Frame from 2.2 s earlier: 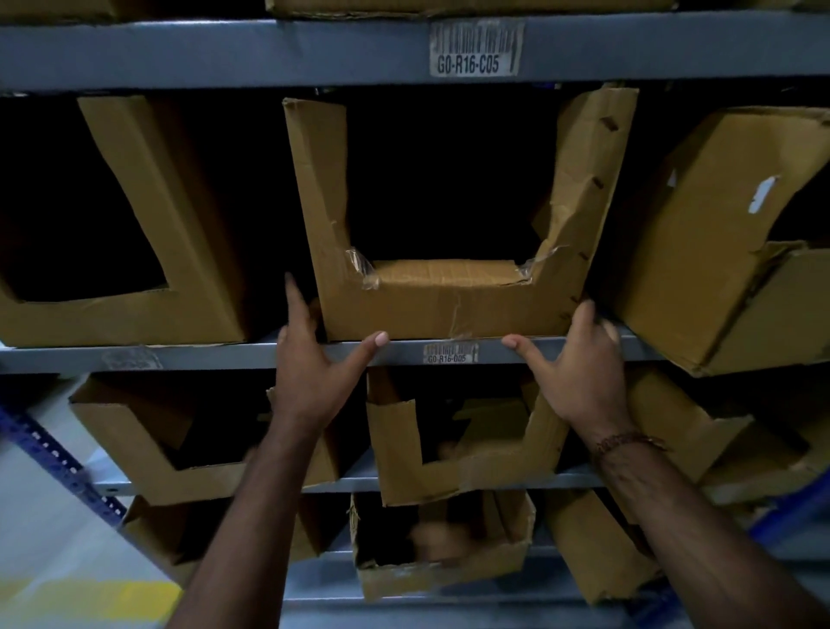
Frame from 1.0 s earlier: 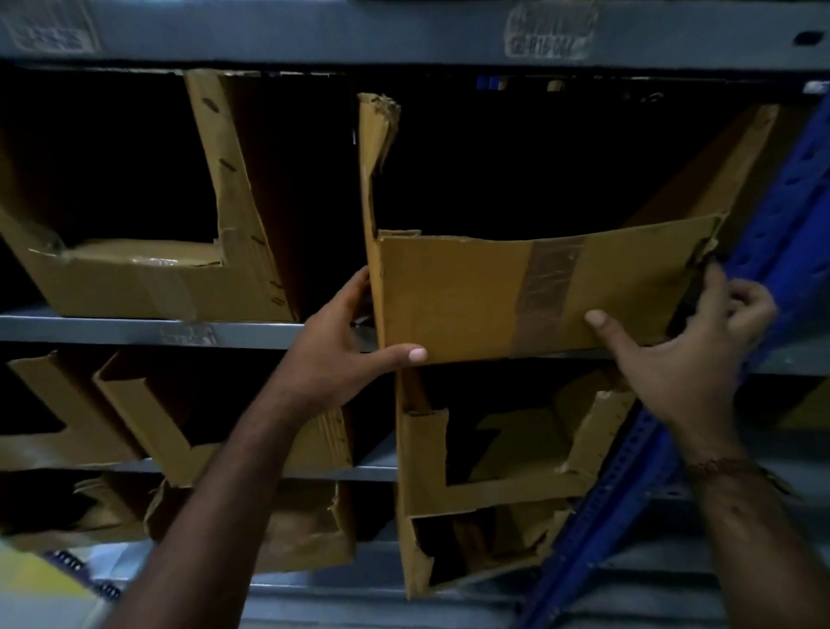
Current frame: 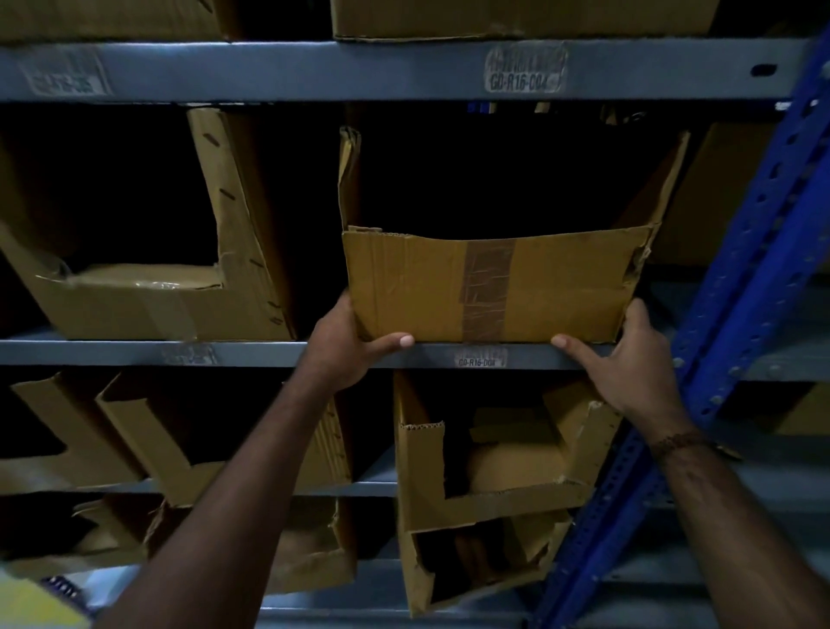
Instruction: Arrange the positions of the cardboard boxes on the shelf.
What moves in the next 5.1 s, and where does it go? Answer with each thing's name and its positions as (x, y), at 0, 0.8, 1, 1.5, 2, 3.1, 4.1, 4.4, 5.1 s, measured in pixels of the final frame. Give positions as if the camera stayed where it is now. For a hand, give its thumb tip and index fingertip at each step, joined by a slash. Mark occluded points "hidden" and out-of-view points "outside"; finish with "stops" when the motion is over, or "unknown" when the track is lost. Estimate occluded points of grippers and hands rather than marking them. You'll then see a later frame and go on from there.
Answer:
cardboard box with brown tape stripe: (499, 253) (510, 250) (521, 260) stops
cardboard box with U-shaped cutout: (58, 434) (58, 434) (58, 434) (58, 434) (58, 434) (56, 420) (55, 418) (45, 418) (11, 418)
left hand: (412, 341)/(369, 288) (414, 339)/(350, 293) (393, 342)/(304, 273) (227, 399)/(227, 378) outside outside outside outside (133, 503)/(128, 474)
right hand: (555, 338)/(600, 311) (551, 339)/(617, 308) (551, 354)/(640, 319) (268, 429)/(294, 402) outside/(33, 478) (65, 477)/(99, 464) (85, 475)/(91, 467) (75, 503)/(84, 475) (206, 491)/(208, 500)

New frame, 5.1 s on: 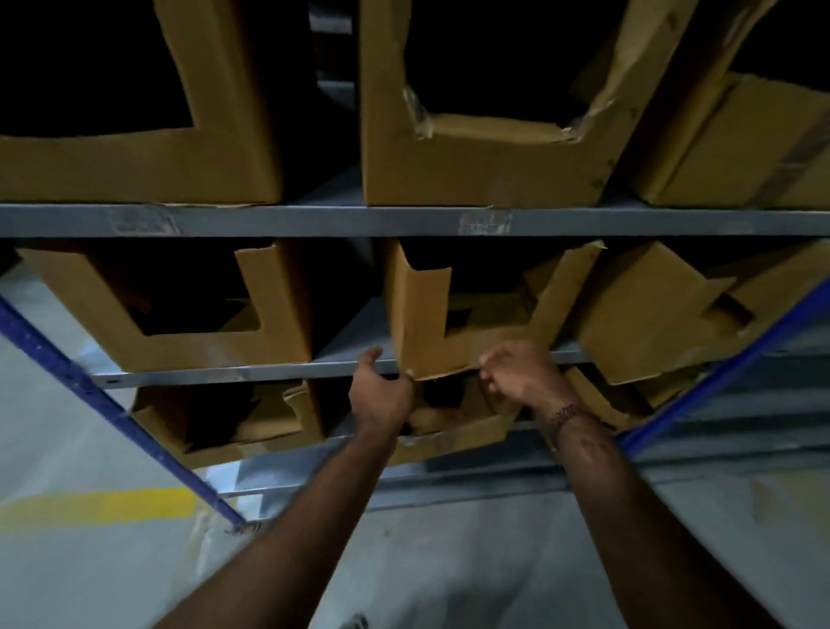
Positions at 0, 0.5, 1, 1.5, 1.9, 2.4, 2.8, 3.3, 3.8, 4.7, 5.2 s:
stapled cardboard box with U-shaped cutout: (482, 311) (474, 309) (463, 310) (466, 307) (467, 305) (462, 301) (461, 299) (465, 301) (456, 298) stops
cardboard box with wide cutout: (687, 311) (687, 311) (687, 311) (687, 311) (687, 311) (687, 311) (687, 311) (687, 311) (687, 311) (694, 298) (664, 298)
left hand: (408, 372)/(376, 351) (427, 363)/(398, 325) (428, 365)/(395, 335) (422, 364)/(391, 330) (426, 364)/(390, 339) (427, 359)/(390, 340) (423, 360)/(389, 340) (408, 357)/(372, 329) (551, 370)/(533, 351) (601, 351)/(573, 323) (608, 350)/(585, 326)
right hand: (483, 356)/(481, 365) (512, 350)/(536, 326) (514, 350)/(539, 339) (522, 345)/(539, 342) (525, 349)/(538, 345) (534, 367)/(540, 348) (541, 366)/(540, 347) (535, 355)/(543, 343) (591, 365)/(577, 374) (688, 359)/(711, 337) (699, 343)/(722, 331)

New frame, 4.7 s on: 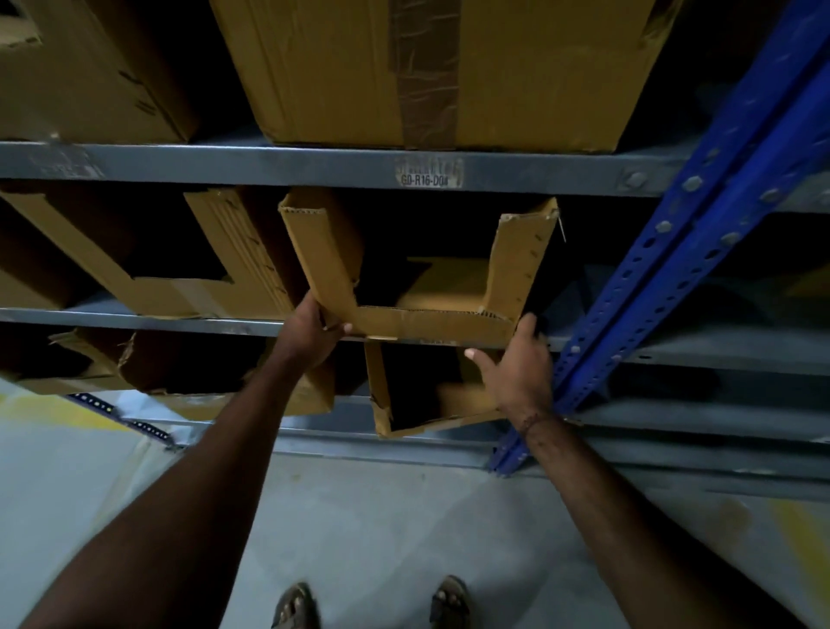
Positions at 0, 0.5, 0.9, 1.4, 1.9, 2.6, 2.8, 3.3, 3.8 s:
cardboard box with wide cutout: (421, 275) (455, 275) (457, 273) (488, 256) stops
cardboard box with bent corner: (65, 361) (65, 361) (65, 361) (65, 361) (65, 361) (65, 361) (65, 361) (96, 351) (104, 347)
left hand: (354, 330)/(337, 294) (375, 330)/(362, 299) (361, 334)/(351, 285) (298, 350)/(302, 307) (8, 438)/(32, 417) outside outside (40, 385)/(35, 377) (36, 378)/(35, 374)
right hand: (468, 352)/(515, 328) (503, 334)/(543, 322) (524, 342)/(541, 328) (455, 375)/(482, 364) (114, 455)/(126, 442) (73, 416)/(114, 387) (100, 405)/(152, 379) (133, 390)/(157, 382) (150, 383)/(157, 388)

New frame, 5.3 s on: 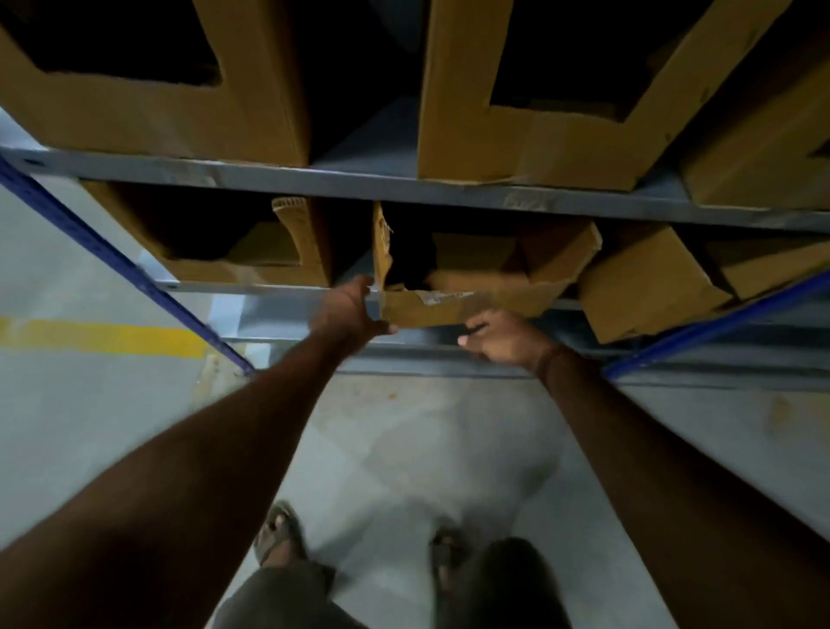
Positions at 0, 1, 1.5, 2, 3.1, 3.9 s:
cardboard box with torn flaps: (694, 279) (694, 279) (694, 279) (694, 279) (791, 307) (733, 276)
left hand: (396, 336)/(372, 290) (419, 287)/(399, 263) (415, 285)/(397, 260) (418, 297)/(393, 253) (680, 350)/(631, 289) (623, 288)/(601, 261)
right hand: (458, 340)/(468, 330) (530, 284)/(549, 282) (534, 285)/(548, 287) (538, 299)/(549, 286) (774, 314)/(785, 321) (729, 279)/(739, 281)

